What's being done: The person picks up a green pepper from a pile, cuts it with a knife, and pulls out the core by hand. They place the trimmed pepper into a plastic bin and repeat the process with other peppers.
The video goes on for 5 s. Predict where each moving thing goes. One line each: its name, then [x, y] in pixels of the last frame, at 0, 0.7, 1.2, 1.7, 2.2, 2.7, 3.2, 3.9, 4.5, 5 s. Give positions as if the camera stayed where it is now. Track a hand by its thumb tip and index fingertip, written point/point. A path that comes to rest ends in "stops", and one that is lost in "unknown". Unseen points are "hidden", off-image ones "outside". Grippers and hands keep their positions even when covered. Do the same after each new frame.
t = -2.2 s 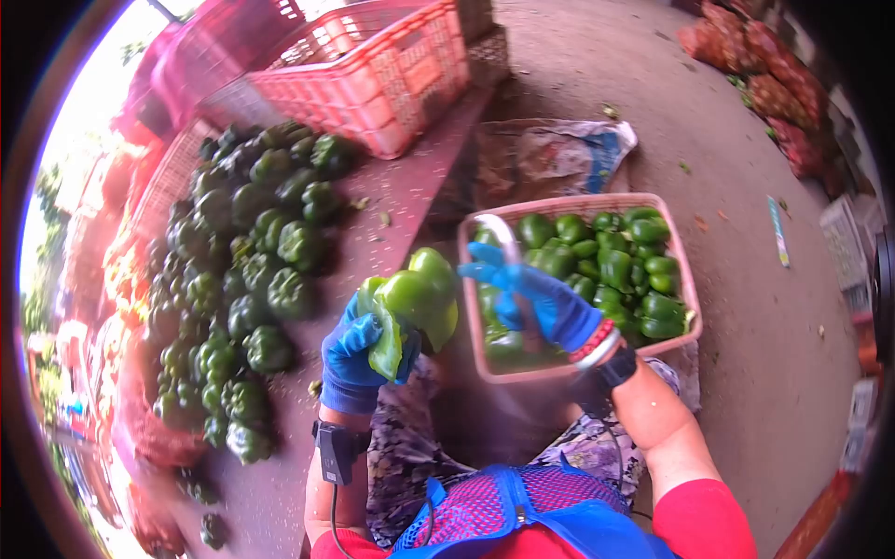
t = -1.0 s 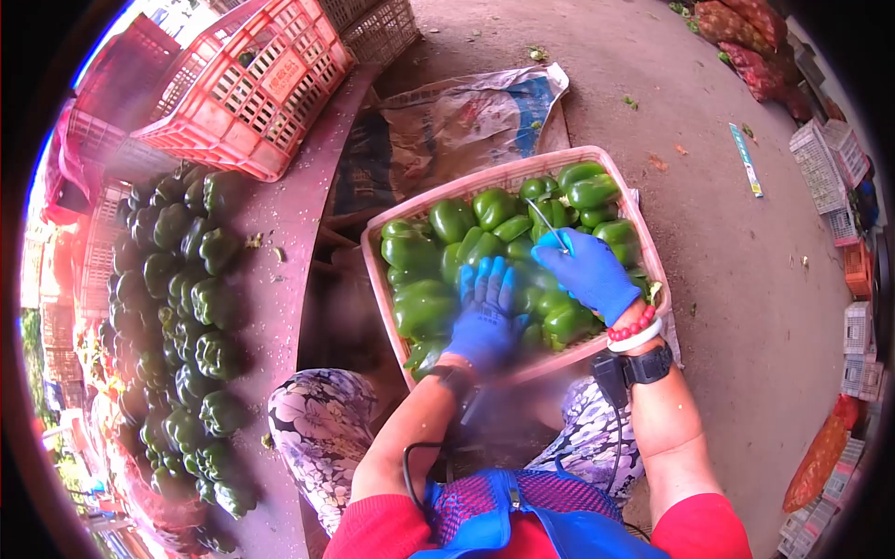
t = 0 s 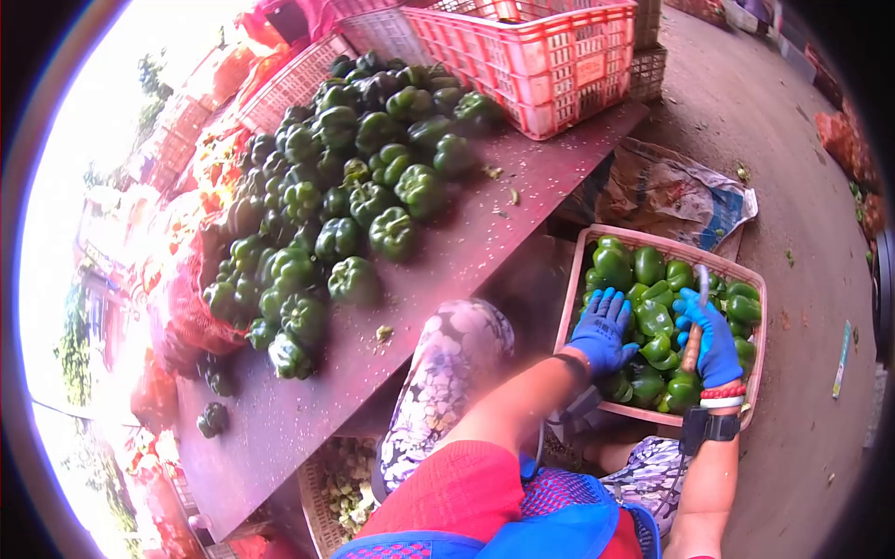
curved knife with wooden handle: [698, 316] [707, 312] [636, 316] [659, 307] [679, 299] [753, 303] [713, 290] [676, 293] [628, 331] [678, 323]
green bell pepper: [354, 281] [334, 267] [606, 268] [648, 283] [643, 315] [639, 282] [636, 247] [645, 293] [619, 322] [625, 336]
left hand: [636, 348]/[626, 302] [345, 279]/[310, 262] [621, 300]/[611, 258] [658, 304]/[654, 265] [650, 338]/[657, 296] [631, 264]/[661, 256] [633, 225]/[651, 230] [633, 302]/[643, 299] [619, 340]/[639, 321] [620, 325]/[634, 321]
right hand: [694, 298]/[684, 292] [713, 291]/[696, 290] [624, 321]/[665, 269] [655, 327]/[698, 284] [644, 335]/[667, 284] [765, 322]/[721, 271] [704, 298]/[717, 282] [643, 302]/[646, 288] [626, 331]/[647, 320] [636, 332]/[669, 288]

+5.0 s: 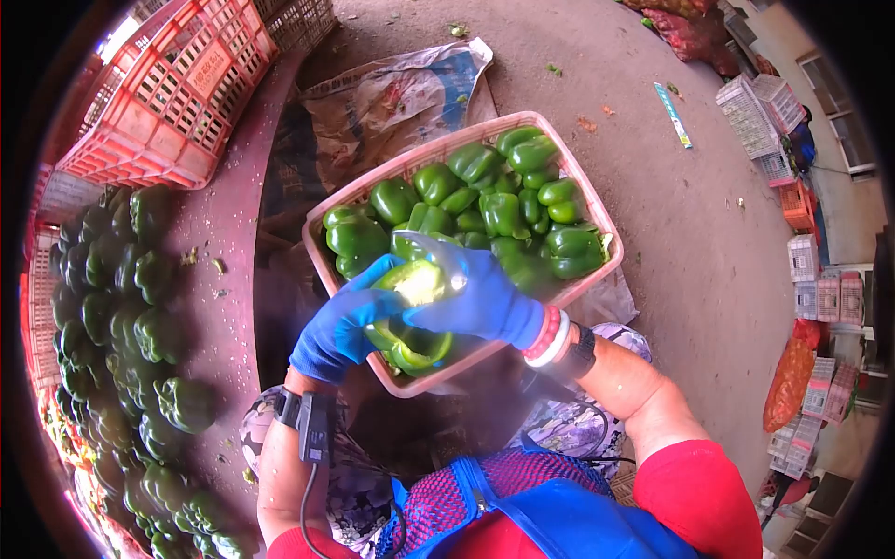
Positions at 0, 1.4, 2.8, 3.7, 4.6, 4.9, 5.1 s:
curved knife with wooden handle: [450, 263] [438, 264] [598, 202] [473, 215] [428, 207] [457, 207] [479, 198]
green bell pepper: [413, 310] [433, 267] hidden hidden hidden hidden hidden
left hand: [392, 315]/[401, 299] [460, 262]/[452, 240] [472, 202]/[463, 158] [371, 236]/[408, 242] [378, 243]/[380, 243] [330, 229]/[373, 275] [379, 244]/[407, 252]
right hand: [410, 314]/[407, 237] [449, 263]/[454, 239] [594, 173]/[574, 175] [434, 220]/[417, 214] [382, 220]/[385, 221] [421, 228]/[406, 225] [449, 207]/[456, 208]

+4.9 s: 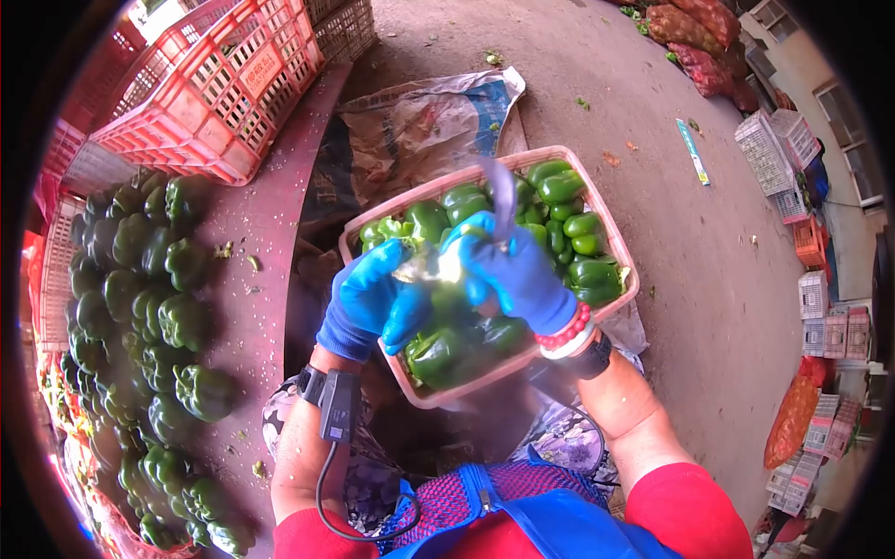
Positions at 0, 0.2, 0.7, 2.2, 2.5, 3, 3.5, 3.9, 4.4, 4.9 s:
curved knife with wooden handle: [502, 235] [514, 227] [478, 241] [505, 230] [524, 229] [580, 235] [550, 235] [541, 244] [393, 424] [497, 294]
green bell pepper: hidden hidden hidden [342, 308] [342, 308] hidden hidden hidden [331, 483] [448, 306]
left hand: [385, 242]/[422, 287] [426, 260]/[449, 270] [465, 296]/[460, 266] [256, 482]/[246, 479] [316, 558]/outside [352, 326]/[355, 317] [363, 288]/[357, 269] [324, 387]/[336, 382] [340, 507]/[330, 473] [460, 341]/[458, 288]
right hand: [469, 250]/[454, 245] [488, 232]/[492, 234] [446, 250]/[444, 256] [495, 197]/[472, 201] [528, 189]/[504, 185] [583, 207]/[551, 205] [553, 214]/[527, 219] [539, 215]/[512, 220] [415, 502]/[337, 369] [492, 372]/[451, 229]

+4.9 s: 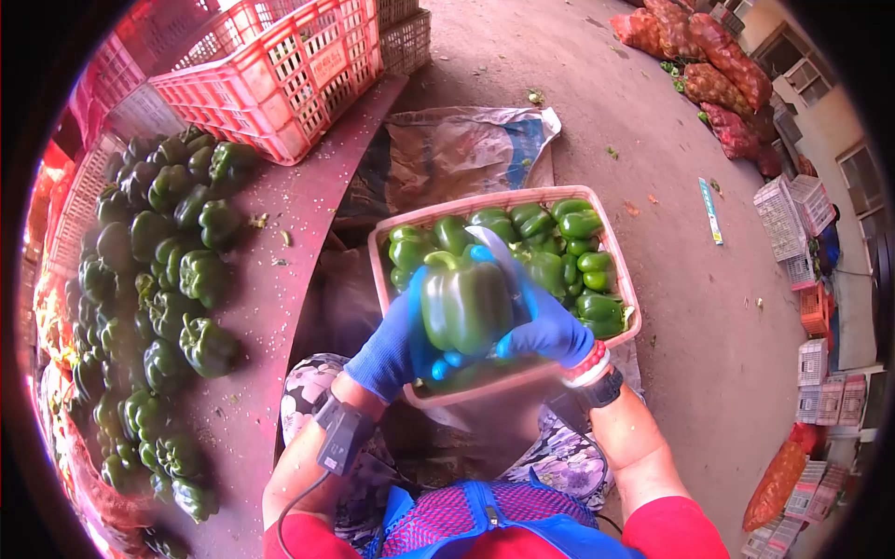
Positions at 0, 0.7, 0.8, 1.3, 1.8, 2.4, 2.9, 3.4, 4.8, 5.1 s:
curved knife with wooden handle: [515, 291] [470, 258] [480, 255] [472, 278] [462, 283] [489, 283] [516, 283] [543, 324] [498, 261] [471, 225]
green bell pepper: [466, 303] [434, 267] [428, 256] [434, 254] [433, 265] [369, 235] [465, 298] [542, 271] [457, 273] [434, 266]
left hand: [472, 335]/[479, 287] [444, 297]/[425, 240] [424, 272]/[429, 231] [449, 279]/[440, 244] [454, 286]/[430, 251] [357, 248]/[383, 233] [468, 333]/[461, 281] [419, 282]/[443, 251] [424, 257]/[426, 250] [382, 247]/[395, 247]
right hand: [501, 355]/[482, 232] [478, 258]/[444, 255] [473, 266]/[448, 232] [486, 286]/[486, 214] [479, 289]/[485, 218] [509, 297]/[511, 262] [484, 327]/[473, 251] [601, 260]/[524, 224] [474, 272]/[450, 242] [429, 278]/[419, 241]

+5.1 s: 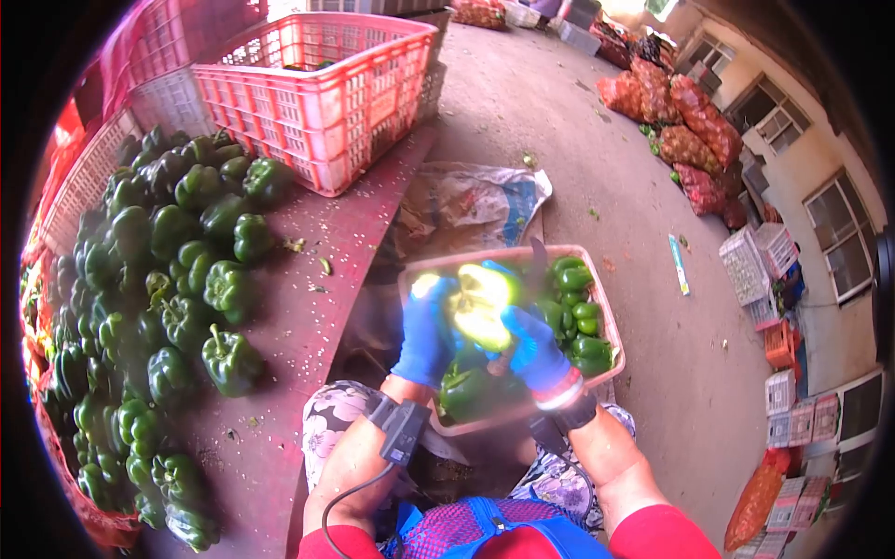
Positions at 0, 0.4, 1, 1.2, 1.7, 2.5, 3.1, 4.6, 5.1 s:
curved knife with wooden handle: [537, 273] [495, 156] [559, 238] [573, 259] [599, 300] [525, 312] [527, 318] [446, 322] [507, 313]
green bell pepper: [482, 305] [444, 114] hidden hidden hidden hidden hidden hidden hidden
green bell pepper: [231, 361] [231, 361] [231, 361] [231, 361] [231, 361] [231, 361] [231, 361] [358, 327] [460, 318]
green pepper half: hidden hidden [457, 314] [466, 306] [518, 317] [500, 303] [496, 299] hidden hidden
left hand: [449, 284]/[457, 285] [424, 278]/[412, 258] [406, 260]/[416, 262] [429, 262]/[439, 275] [504, 310]/[498, 300] [494, 316]/[481, 316] [424, 274]/[444, 278] [323, 294]/[361, 291] [489, 349]/[444, 295]
right hand: [507, 310]/[487, 282] [507, 82]/[445, 94] [461, 336]/[477, 309] [472, 327]/[482, 305] [573, 305]/[572, 274] [505, 311]/[497, 312] [517, 298]/[506, 304] [433, 358]/[413, 300] [492, 330]/[486, 290]

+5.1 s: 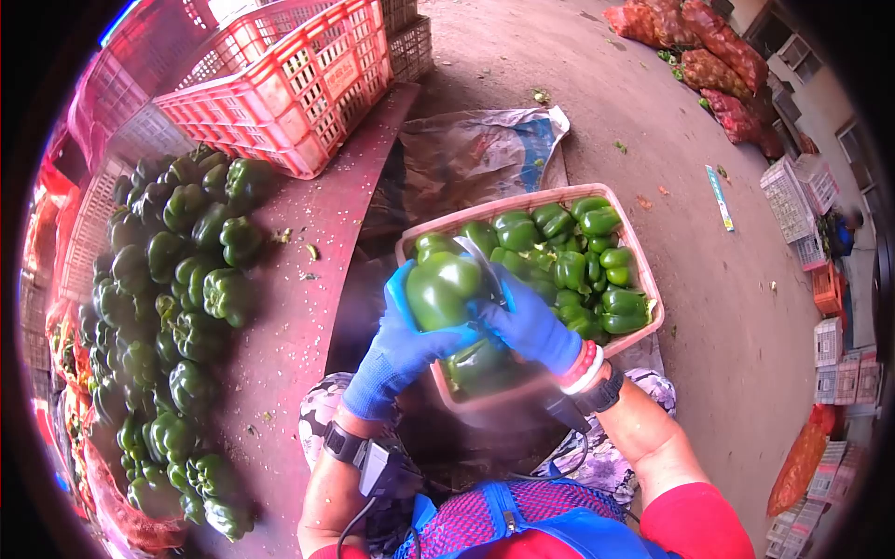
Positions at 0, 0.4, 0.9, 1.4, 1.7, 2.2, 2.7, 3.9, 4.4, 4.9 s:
curved knife with wooden handle: [492, 282] [494, 302] [506, 299] [518, 296] [525, 294] [565, 320] [639, 311] [654, 333] [649, 333] [647, 311]
green bell pepper: [446, 291] [441, 276] [446, 272] [482, 309] [484, 314] [547, 292] [650, 250] [649, 271] [630, 275] [594, 309]
green pepper half: hidden hidden hidden hidden hidden [468, 319] [467, 300] [501, 318] hidden hidden
left hand: [469, 329]/[420, 268] [456, 307]/[423, 263] [470, 308]/[426, 253] [479, 317]/[489, 273] [494, 325]/[490, 282] [439, 314]/[488, 267] [471, 271]/[465, 250] [556, 366]/[539, 318] [507, 343]/[500, 303] [585, 324]/[573, 293]
right hand: [472, 307]/[466, 256] [487, 313]/[503, 232] [480, 304]/[492, 246] [497, 352]/[504, 261] [490, 339]/[496, 263] [586, 273]/[534, 255] [691, 249]/[638, 233] [687, 270]/[653, 266] [668, 274]/[649, 270] [617, 341]/[620, 287]

